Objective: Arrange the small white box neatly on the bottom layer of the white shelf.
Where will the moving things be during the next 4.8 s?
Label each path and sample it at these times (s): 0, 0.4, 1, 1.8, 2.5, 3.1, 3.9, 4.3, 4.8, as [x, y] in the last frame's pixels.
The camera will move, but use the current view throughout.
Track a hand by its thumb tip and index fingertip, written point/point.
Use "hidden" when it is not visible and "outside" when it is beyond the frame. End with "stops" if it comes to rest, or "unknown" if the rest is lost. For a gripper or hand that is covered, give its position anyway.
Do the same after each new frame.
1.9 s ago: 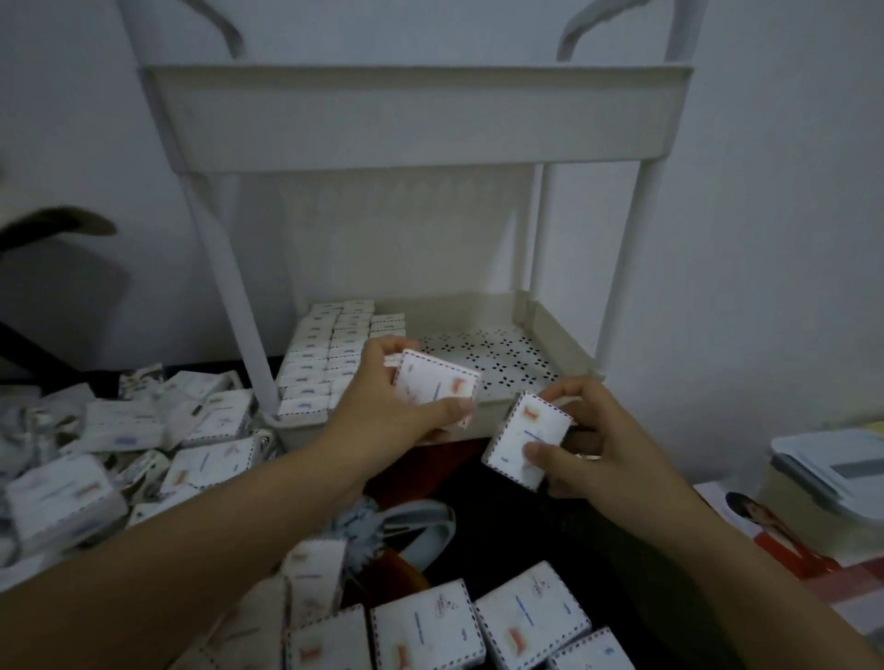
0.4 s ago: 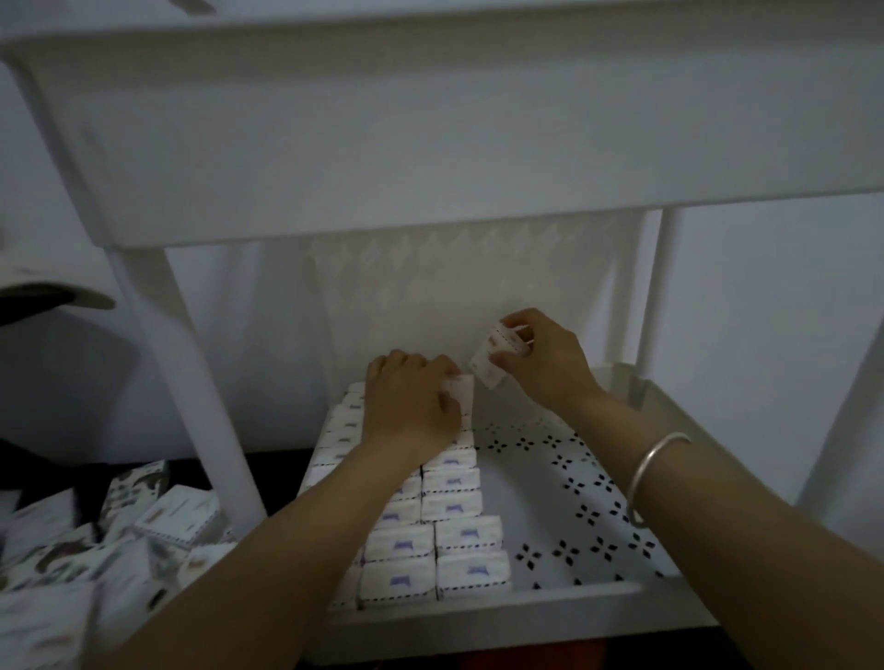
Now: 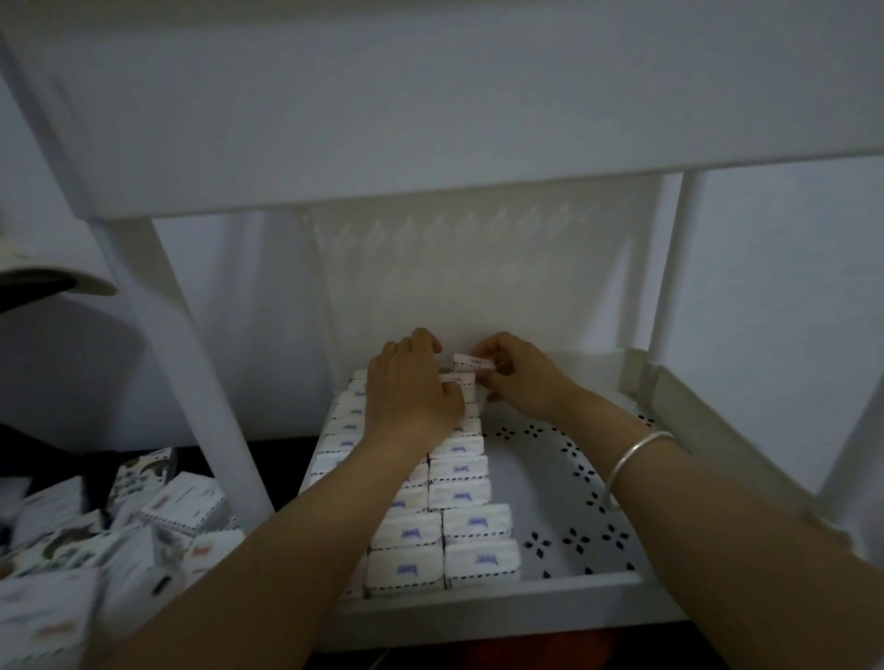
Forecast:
small white box: hidden hidden hidden hidden hidden outside [438, 317] [446, 305] [463, 335]
small white box: hidden hidden hidden hidden hidden hidden [542, 386] [500, 358] [500, 368]
left hand: [439, 377]/[441, 346] [423, 369]/[438, 354] [415, 421]/[468, 416] unknown
right hand: [473, 372]/[475, 357] [477, 369]/[452, 366] [484, 382]/[481, 338] outside unknown

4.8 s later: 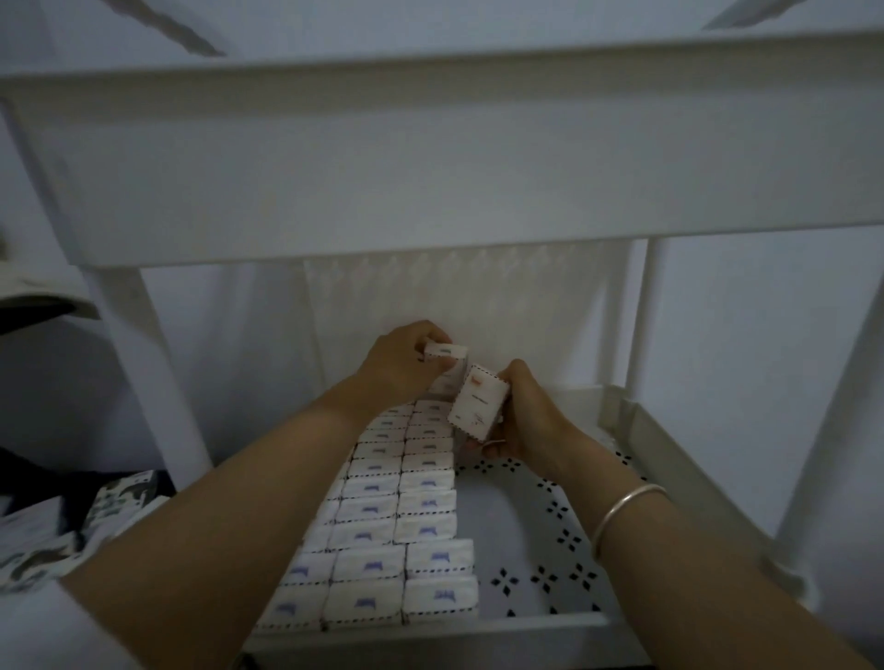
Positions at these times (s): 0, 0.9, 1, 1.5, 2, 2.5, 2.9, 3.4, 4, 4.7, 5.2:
small white box: [445, 367] [443, 392] [445, 392] hidden hidden hidden hidden hidden hidden hidden hidden
small white box: [478, 402] [498, 392] [503, 395] [511, 527] [506, 582] [517, 599] stops
small white box: outside outside outside outside outside outside outside outside [518, 489] [505, 552] hidden
small white box: outside outside outside outside outside outside outside outside outside [603, 534] [497, 531]
left hand: [452, 359]/[451, 348] [437, 383]/[445, 371] [437, 387]/[444, 379] [444, 402]/[437, 388] [466, 497]/[512, 496] outside outside outside [516, 507]/[495, 434] [467, 563]/[515, 529] [413, 650]/[475, 620]
right hand: [494, 377]/[476, 405] [519, 360]/[489, 385] [524, 358]/[499, 385] [514, 468]/[508, 509] [498, 554]/[519, 546] outside outside outside outside [595, 527]/[615, 485] [495, 524]/[489, 508]

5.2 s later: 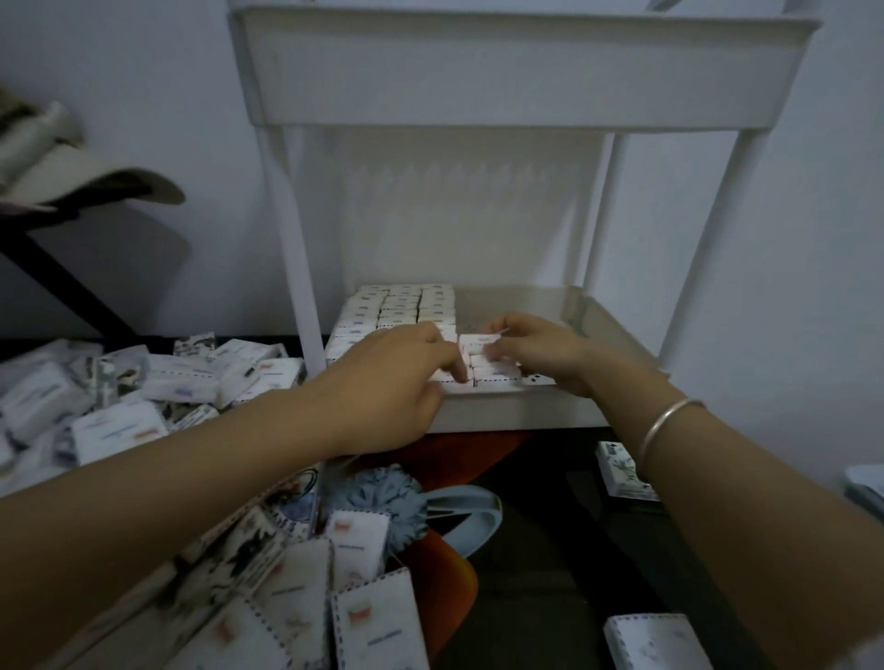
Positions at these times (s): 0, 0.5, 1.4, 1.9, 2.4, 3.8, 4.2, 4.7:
small white box: [378, 624] [388, 628] [468, 533] [477, 519] [449, 492] [469, 297] [476, 334] hidden
small white box: [656, 644] [656, 644] [656, 644] [587, 518] [573, 329] [507, 308] [508, 316] [484, 325]
left hand: [439, 378]/[474, 372] [426, 637]/[440, 556] [485, 548]/[522, 487] [494, 531]/[527, 481] [463, 487]/[503, 447] [459, 286]/[475, 259] [462, 330]/[493, 313] [457, 323]/[494, 326]
right hand: [484, 348]/[480, 338] [493, 329]/[495, 306] [611, 549]/[583, 535] [596, 599]/[577, 470] [585, 328]/[568, 318] [501, 288]/[498, 318] [495, 308]/[496, 328] [483, 311]/[486, 330]

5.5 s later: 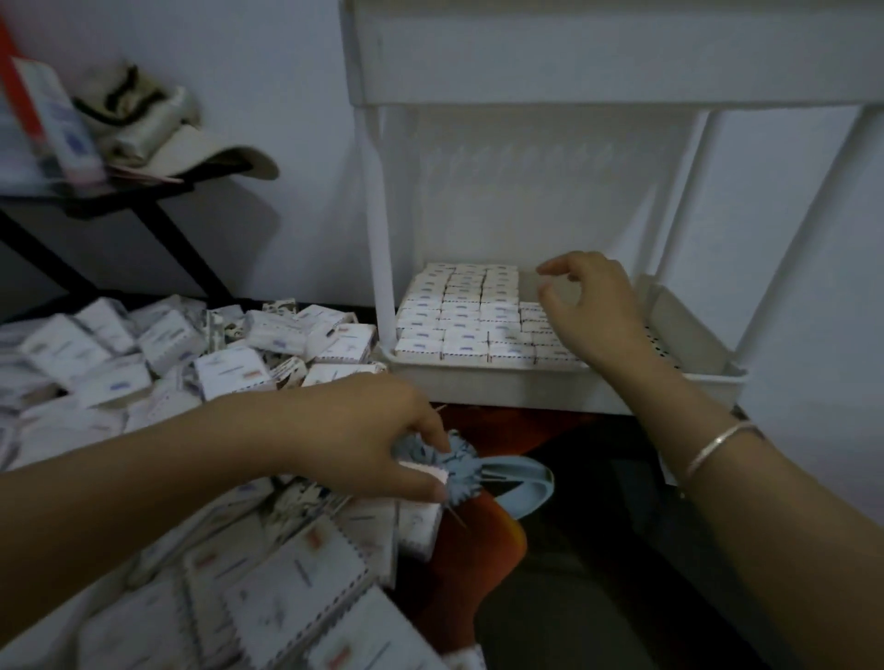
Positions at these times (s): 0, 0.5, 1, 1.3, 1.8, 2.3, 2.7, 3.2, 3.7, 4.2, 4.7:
small white box: [418, 517] [425, 488] [482, 433] [515, 428] [596, 352] [561, 282] [535, 301] hidden hidden hidden hidden
small white box: [297, 591] [297, 591] [350, 542] [433, 447] [476, 374] [473, 344] [513, 256] [545, 271] [535, 292] hidden hidden
small white box: [376, 638] [376, 638] [376, 638] [376, 638] [376, 638] [376, 638] [376, 638] [376, 638] [376, 638] [376, 638] [463, 590]
left hand: [454, 488]/[460, 448] [340, 661]/[417, 508] [349, 663]/[417, 492] [460, 517]/[505, 397] [495, 402]/[517, 344] [491, 370]/[482, 300] [530, 254]/[513, 226] [532, 266]/[560, 246] [513, 287]/[536, 269] [400, 464]/[435, 468] outside/[380, 581]
right hand: [542, 279]/[539, 267] [400, 519]/[397, 441] [462, 468]/[470, 389] [507, 442]/[507, 388] [600, 349]/[613, 308] [561, 270]/[558, 254] [552, 285]/[528, 286] [547, 298]/[565, 276] [566, 278]/[594, 234] [461, 492]/[452, 469] [432, 643]/[442, 487]

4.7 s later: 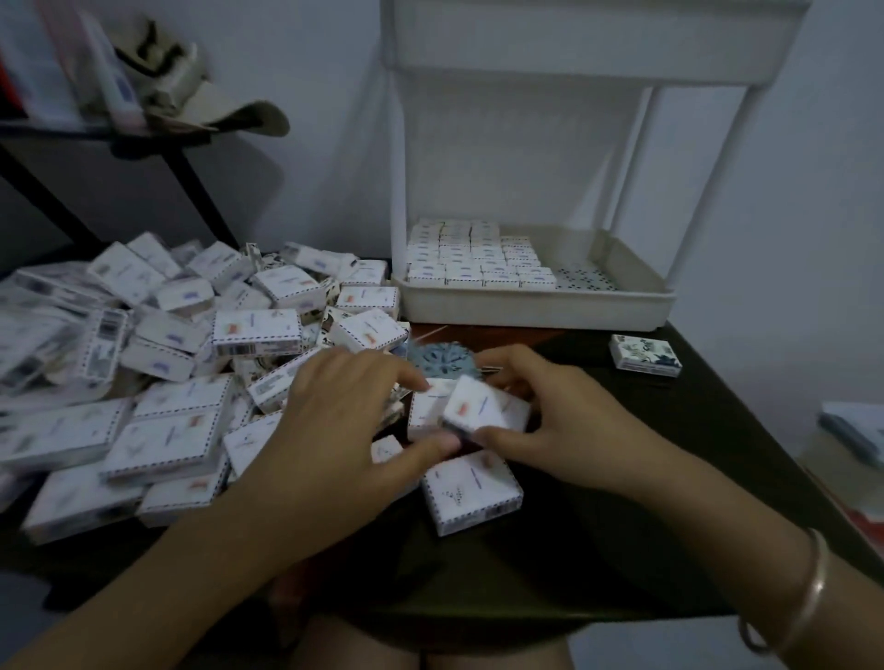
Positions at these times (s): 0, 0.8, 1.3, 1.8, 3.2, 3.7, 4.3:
small white box: [486, 409] [576, 351] [594, 246] [559, 190] [516, 235] hidden hidden
small white box: [471, 492] [474, 344] [524, 242] [523, 191] hidden hidden hidden
left hand: [460, 439]/[438, 389] [479, 372]/[491, 302] [529, 255]/[534, 224] [527, 195]/[515, 181] [505, 236]/[515, 232] [464, 278]/[474, 278] [394, 342]/[375, 301]
right hand: [470, 434]/[468, 346] [560, 347]/[580, 304] [560, 247]/[589, 217] [544, 181]/[558, 188] [518, 243]/[520, 227] [516, 230]/[503, 204] [428, 407]/[420, 385]

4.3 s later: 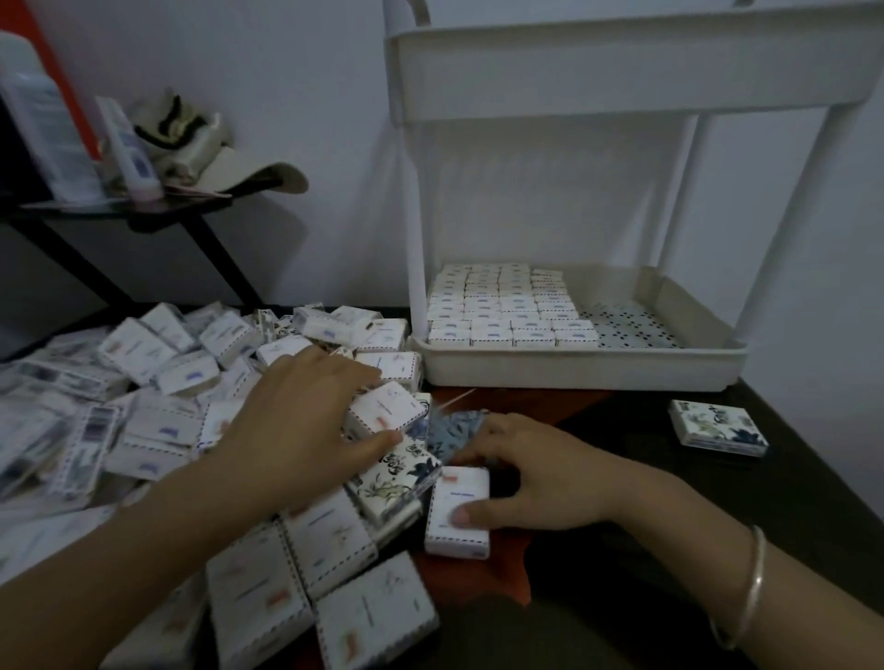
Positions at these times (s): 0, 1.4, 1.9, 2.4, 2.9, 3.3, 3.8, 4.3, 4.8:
white two-tier shelf: [601, 193] [601, 193] [601, 193] [601, 193] [601, 193] [601, 193] [601, 193] [594, 203] [659, 230]
small white box: [459, 511] [583, 362] [595, 268] [585, 235] [553, 261] [550, 274] hidden hidden hidden
small white box: [384, 412] [519, 307] [550, 237] [545, 257] hidden hidden hidden hidden hidden
floral patterned box: [717, 427] [717, 427] [717, 427] [717, 427] [717, 427] [717, 427] [717, 427] [619, 472] [482, 504]
left hand: [408, 428]/[388, 375] [509, 277]/[521, 271] [543, 226]/[551, 212] [544, 260]/[549, 247] [542, 264]/[541, 262] [536, 276]/[546, 270] [642, 346]/[601, 358] [613, 367]/[603, 377] [670, 407]/[665, 417]
right hand: [448, 511]/[442, 470] [585, 342]/[596, 318] [596, 256]/[609, 230] [589, 231]/[588, 207] [567, 254]/[545, 247] [560, 279]/[546, 253] [669, 357]/[648, 355] [629, 477]/[597, 421] [646, 471]/[623, 481]

